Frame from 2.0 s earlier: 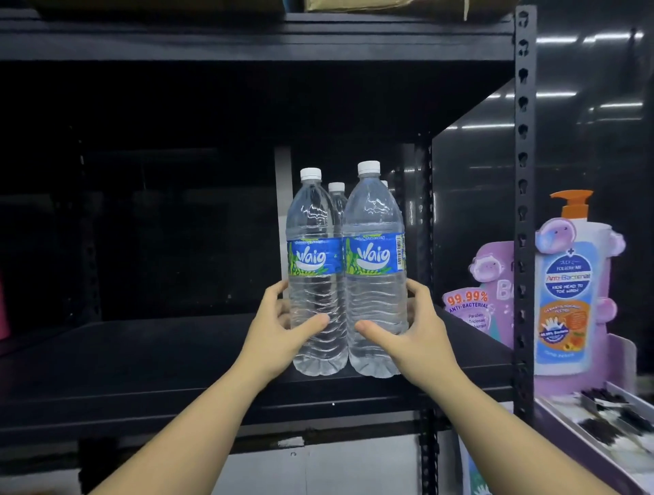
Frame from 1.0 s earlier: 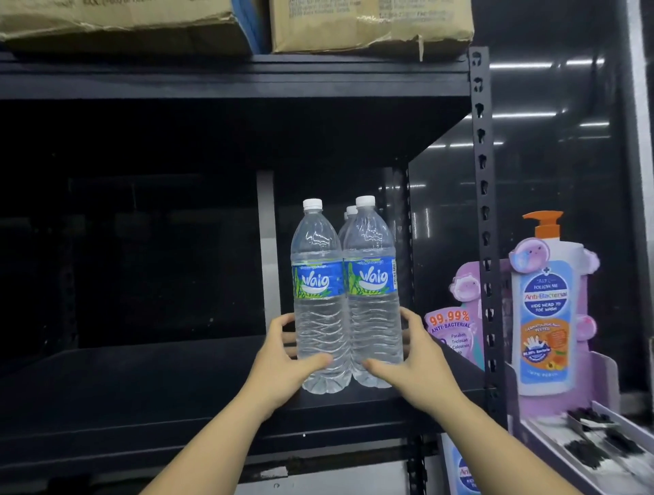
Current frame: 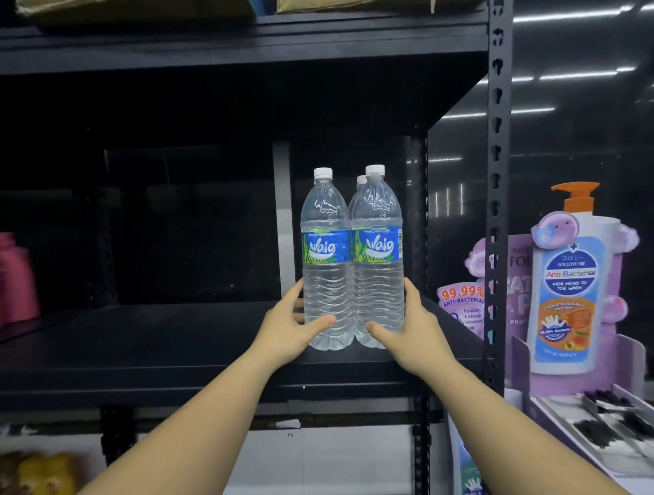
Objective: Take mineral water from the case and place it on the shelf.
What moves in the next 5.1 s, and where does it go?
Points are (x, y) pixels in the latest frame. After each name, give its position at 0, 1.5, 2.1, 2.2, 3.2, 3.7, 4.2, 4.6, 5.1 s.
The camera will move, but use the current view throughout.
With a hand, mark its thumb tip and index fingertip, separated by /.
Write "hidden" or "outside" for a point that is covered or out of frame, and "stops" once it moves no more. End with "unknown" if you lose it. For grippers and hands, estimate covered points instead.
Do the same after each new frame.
left hand: (336, 318)/(321, 277) outside outside outside outside outside outside outside outside
right hand: (367, 325)/(396, 275) outside outside outside outside outside outside outside outside

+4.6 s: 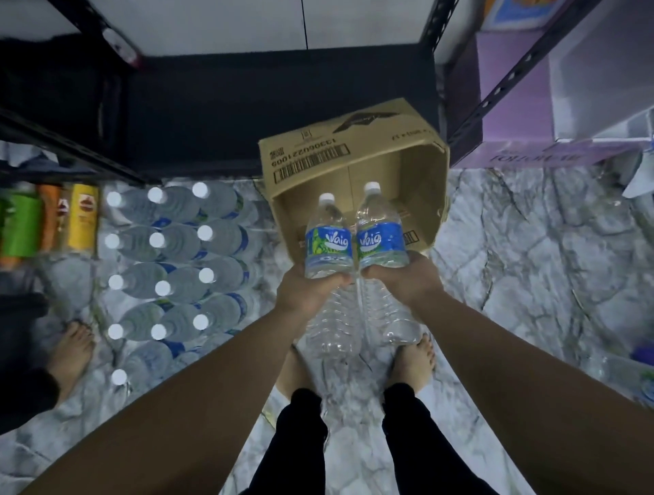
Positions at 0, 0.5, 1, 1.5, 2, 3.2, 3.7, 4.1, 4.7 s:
clear water bottle with blue label: (330, 274) (318, 301) hidden hidden hidden hidden hidden hidden hidden
clear water bottle with blue label: (384, 265) (422, 286) hidden hidden hidden hidden hidden hidden hidden
open brown cardboard box: (355, 189) (358, 214) stops
left hand: (352, 279)/(333, 274) (348, 313)/(317, 287) unknown
right hand: (361, 271)/(383, 260) (396, 315)/(417, 281) unknown

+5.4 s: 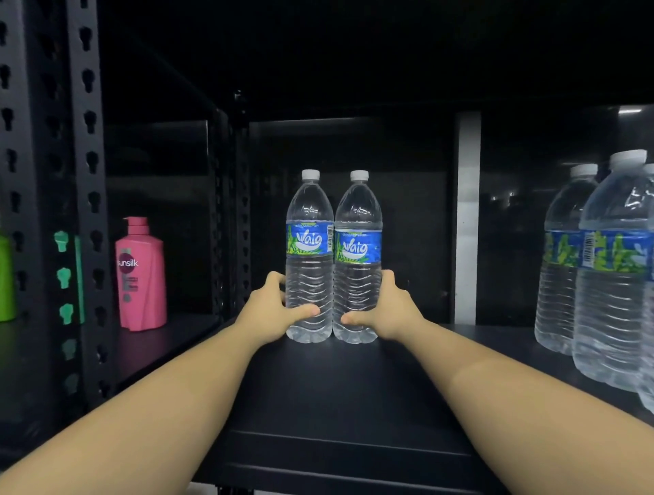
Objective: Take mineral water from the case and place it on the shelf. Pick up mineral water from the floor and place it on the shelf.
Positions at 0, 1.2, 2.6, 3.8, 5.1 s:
clear water bottle with blue label: (358, 259) (354, 190) stops
left hand: (318, 310)/(294, 284) (337, 351)/(308, 325) unknown
right hand: (342, 319)/(372, 281) (387, 342)/(410, 342) unknown

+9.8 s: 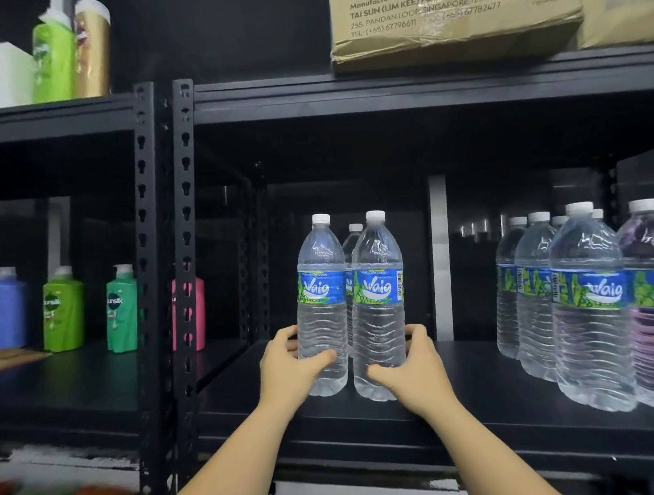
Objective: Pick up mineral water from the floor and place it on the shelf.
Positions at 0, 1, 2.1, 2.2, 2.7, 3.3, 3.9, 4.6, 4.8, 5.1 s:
clear water bottle with blue label: (322, 306) (314, 296) (324, 303) (327, 304) (311, 307) (305, 306) (282, 326) hidden hidden hidden
clear water bottle with blue label: (378, 306) (361, 299) (361, 299) (361, 299) (358, 299) (355, 299) (352, 302) (376, 355) stops
left hand: (335, 356)/(307, 329) (333, 343)/(306, 329) (325, 351)/(303, 330) (325, 350)/(302, 329) (325, 353)/(304, 329) (323, 354)/(304, 329) (322, 362)/(289, 339) outside outside outside
right hand: (367, 373)/(392, 337) (357, 351)/(376, 326) (360, 362)/(377, 339) (360, 362)/(378, 338) (357, 360)/(376, 338) (356, 362)/(374, 335) (355, 363)/(379, 344) outside outside outside

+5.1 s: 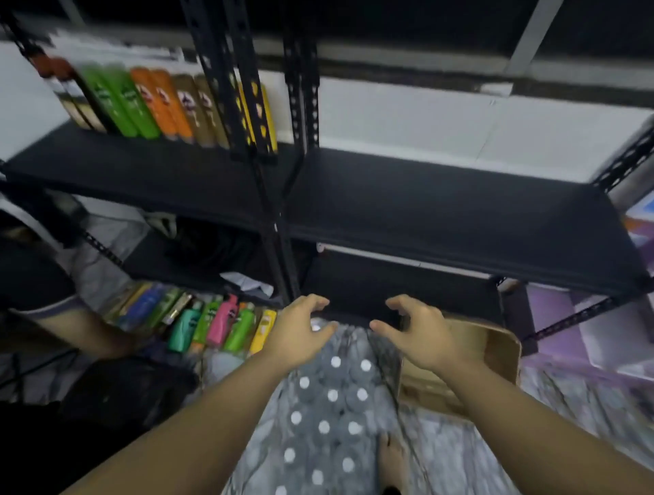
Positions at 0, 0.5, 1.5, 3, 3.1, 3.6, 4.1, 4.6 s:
clear water bottle with blue label: (334, 368) (334, 368) (341, 350) hidden hidden hidden outside outside
clear water bottle with blue label: (363, 371) (363, 371) (369, 349) hidden hidden hidden outside outside
left hand: (336, 323)/(328, 303) (340, 366)/(333, 352) (339, 351)/(334, 350) unknown
right hand: (371, 322)/(384, 302) (367, 361)/(373, 351) (372, 352)/(377, 349) unknown

